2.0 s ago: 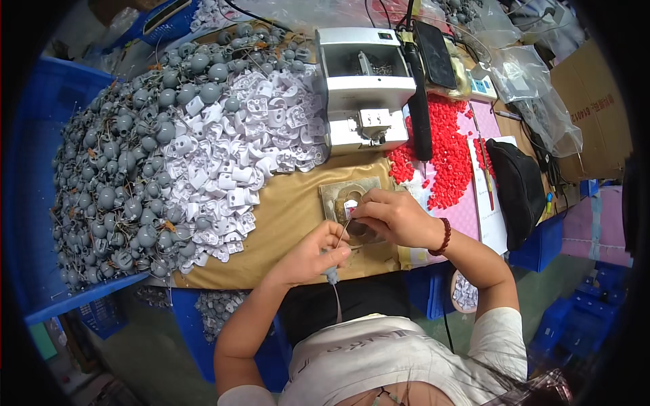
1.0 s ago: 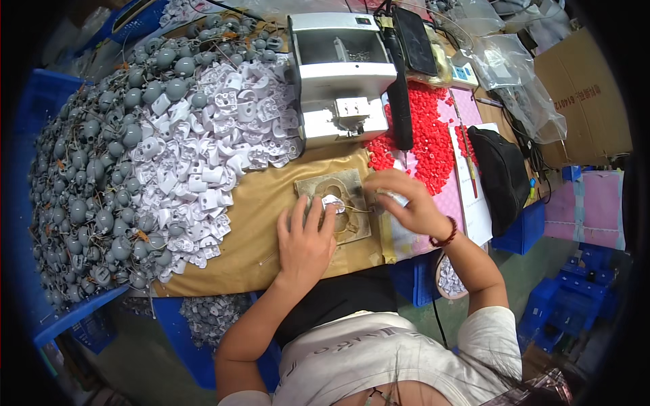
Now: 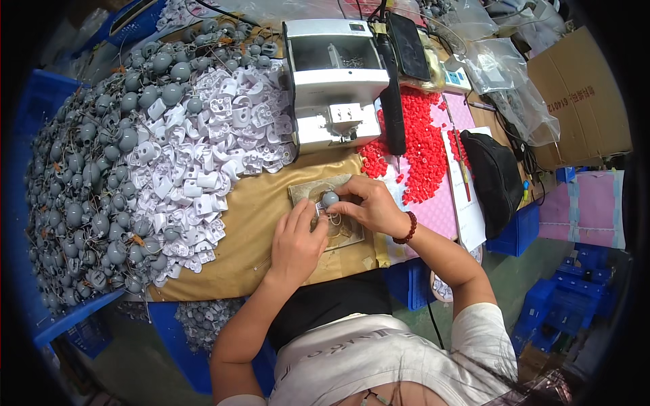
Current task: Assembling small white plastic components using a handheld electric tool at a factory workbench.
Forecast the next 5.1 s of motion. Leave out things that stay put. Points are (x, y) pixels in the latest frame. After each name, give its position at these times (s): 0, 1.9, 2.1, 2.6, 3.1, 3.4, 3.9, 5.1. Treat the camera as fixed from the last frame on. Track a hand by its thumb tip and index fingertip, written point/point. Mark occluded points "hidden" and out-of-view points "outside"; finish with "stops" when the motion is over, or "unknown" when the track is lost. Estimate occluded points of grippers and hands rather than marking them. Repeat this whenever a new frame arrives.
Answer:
black electric screwdriver: (391, 101) (395, 124) (393, 149) (384, 169) (393, 207) (393, 172) (390, 100) (390, 100)
left hand: (320, 236)/(323, 217) (322, 217)/(324, 199) (321, 216)/(324, 198) (324, 218)/(322, 203) (328, 219)/(325, 203) (325, 214)/(322, 197) (324, 221)/(325, 205) (235, 277)/(233, 257)
right hand: (332, 210)/(337, 195) (329, 176)/(338, 154) (325, 192)/(334, 170) (328, 207)/(326, 162) (343, 215)/(348, 184) (336, 195)/(342, 169) (372, 171)/(376, 152) (388, 180)/(389, 175)

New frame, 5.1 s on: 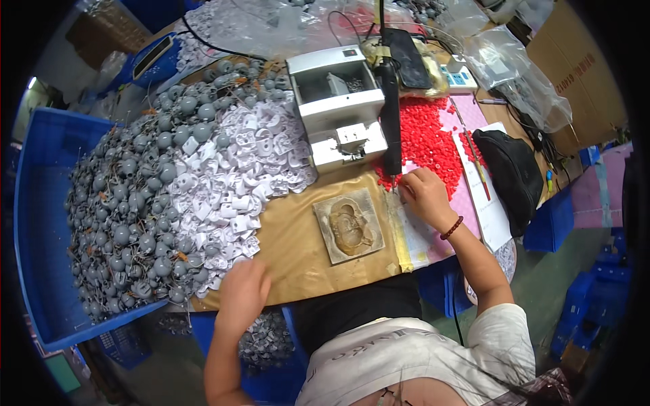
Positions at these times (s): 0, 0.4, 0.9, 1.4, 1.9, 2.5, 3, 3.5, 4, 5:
wired gray plastic ball assembly: hidden hidden hidden hidden hidden hidden (108, 163) (329, 233) (327, 266) (383, 214)
small white plastic housing: hidden hidden (283, 202) (349, 221) stops
tiny red plastic insert: hidden hidden (392, 183) hidden hidden (344, 223) (344, 223) (344, 223) (344, 223) hidden
left hand: (269, 285)/(266, 268) (286, 198)/(283, 188) (291, 211)/(293, 202) (348, 233)/(349, 214) (171, 261)/(161, 254) (132, 203)/(123, 199) (99, 156)/(108, 156) (339, 252)/(322, 226) (337, 265)/(329, 245) (343, 246)/(345, 223)
right hand: (404, 188)/(405, 183) (405, 188)/(406, 183) (402, 190)/(397, 184) (364, 224)/(365, 217) (359, 228)/(352, 222) (377, 206)/(373, 190) (376, 204)/(371, 192) (335, 226)/(314, 197) (362, 231)/(351, 223) (388, 215)/(377, 203)

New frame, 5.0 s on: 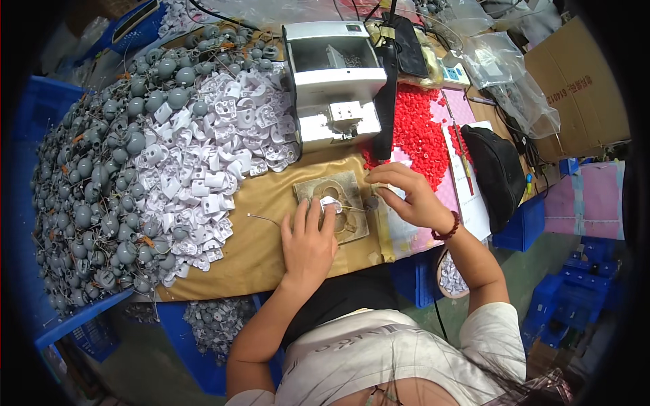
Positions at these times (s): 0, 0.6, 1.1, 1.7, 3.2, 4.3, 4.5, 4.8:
black electric screwdriver: (385, 104) (385, 104) (385, 104) (385, 104) (391, 112) (395, 201) (388, 176) (416, 107)
wired gray plastic ball assembly: (371, 201) (367, 182) (346, 190) (332, 194) (335, 199) hidden hidden (333, 194)
left hand: (325, 233)/(329, 208) (328, 233)/(329, 210) (328, 232)/(330, 211) (328, 222)/(329, 201) (332, 214)/(327, 195) stops
right hand: (377, 203)/(366, 188) (367, 184)/(364, 179) (350, 196)/(343, 187) (334, 207)/(342, 187) (330, 163)/(341, 138) (338, 217)/(340, 179) (333, 208)/(336, 173) (398, 116)/(401, 108)

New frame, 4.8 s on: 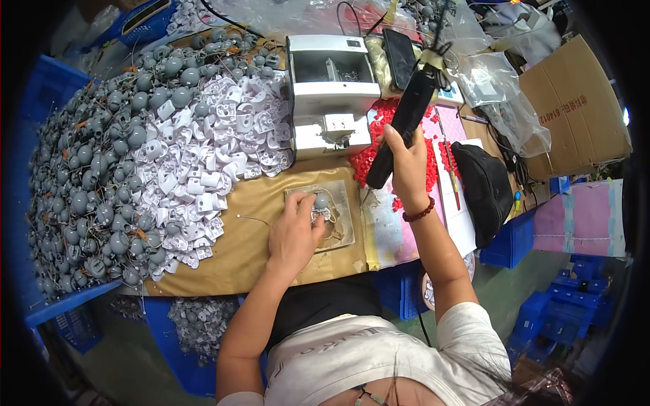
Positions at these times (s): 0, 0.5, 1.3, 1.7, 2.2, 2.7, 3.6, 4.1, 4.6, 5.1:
black electric screwdriver: (405, 122) (378, 123) stops
wired gray plastic ball assembly: (321, 202) (320, 210) (270, 291) hidden hidden hidden hidden hidden hidden hidden
wired gray plastic ball assembly: hidden hidden hidden hidden hidden hidden hidden hidden (129, 114) (101, 28)
small white plastic housing: hidden hidden hidden hidden (259, 199) (268, 234) (317, 214) (315, 215) (317, 210) (317, 210)
tiny red plastic insert: hidden hidden hidden hidden hidden (368, 188) hidden hidden (317, 213) (317, 213)
left hand: (318, 221)/(312, 200) (317, 224)/(314, 206) (262, 300)/(265, 282) (230, 218)/(226, 198) (258, 212)/(254, 203) (263, 254)/(271, 240) (267, 176)/(261, 148) (154, 77)/(147, 80) (119, 102)/(122, 105) outside
right hand: (386, 130)/(390, 122) (321, 197)/(320, 192) (378, 169)/(374, 170) (382, 181)/(382, 170) (392, 175)/(396, 171) (371, 198)/(372, 192) (321, 226)/(323, 218) (324, 229)/(322, 214) (332, 203)/(329, 188) (344, 199)/(341, 186)

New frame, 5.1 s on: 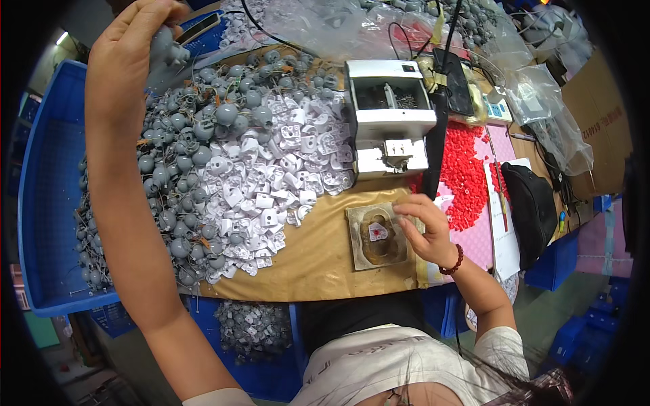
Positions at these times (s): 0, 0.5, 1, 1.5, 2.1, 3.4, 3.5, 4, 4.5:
wired gray plastic ball assembly: (162, 53) (364, 251) (363, 250) (362, 249) (365, 245) (358, 232) (357, 234) (394, 229) (390, 224)
left hand: (167, 10)/(184, 20) (378, 256)/(377, 237) (370, 255)/(360, 236) (370, 254)/(360, 236) (367, 252)/(365, 232) (362, 239)/(362, 221) (361, 245)/(366, 229) (361, 251)/(374, 235) (363, 250)/(373, 236)
right hand: (403, 221)/(400, 208) (395, 240)/(385, 228) (386, 248)/(380, 237) (390, 253)/(391, 245) (387, 257)/(388, 248) (389, 248)/(384, 238) (387, 250)/(383, 240) (421, 230)/(414, 216) (398, 234)/(386, 211)

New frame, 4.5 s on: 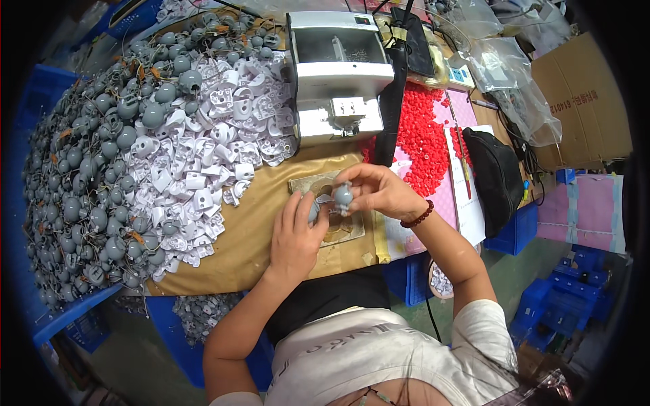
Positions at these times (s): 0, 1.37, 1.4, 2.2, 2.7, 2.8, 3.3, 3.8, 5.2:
black electric screwdriver: (391, 110) (480, 100) (473, 89) (398, 141) (398, 164) (402, 193) (397, 205) (404, 104) (395, 110)
wired gray plastic ball assembly: (341, 196) (327, 193) (328, 192) (330, 198) hidden hidden hidden (329, 198) (329, 188)
left hand: (313, 227)/(323, 211) (324, 213)/(323, 196) (324, 213)/(324, 196) (326, 213)/(325, 195) (326, 212)/(325, 193) (326, 211)/(323, 192) (328, 215)/(325, 194) (324, 214)/(321, 195) (325, 205)/(322, 188)
right hand: (351, 207)/(336, 181) (411, 96)/(448, 59) (408, 90)/(443, 49) (330, 182)/(340, 161) (331, 198)/(336, 147) (332, 209)/(332, 173) (335, 213)/(334, 185) (404, 133)/(413, 114) (340, 146)/(332, 152)

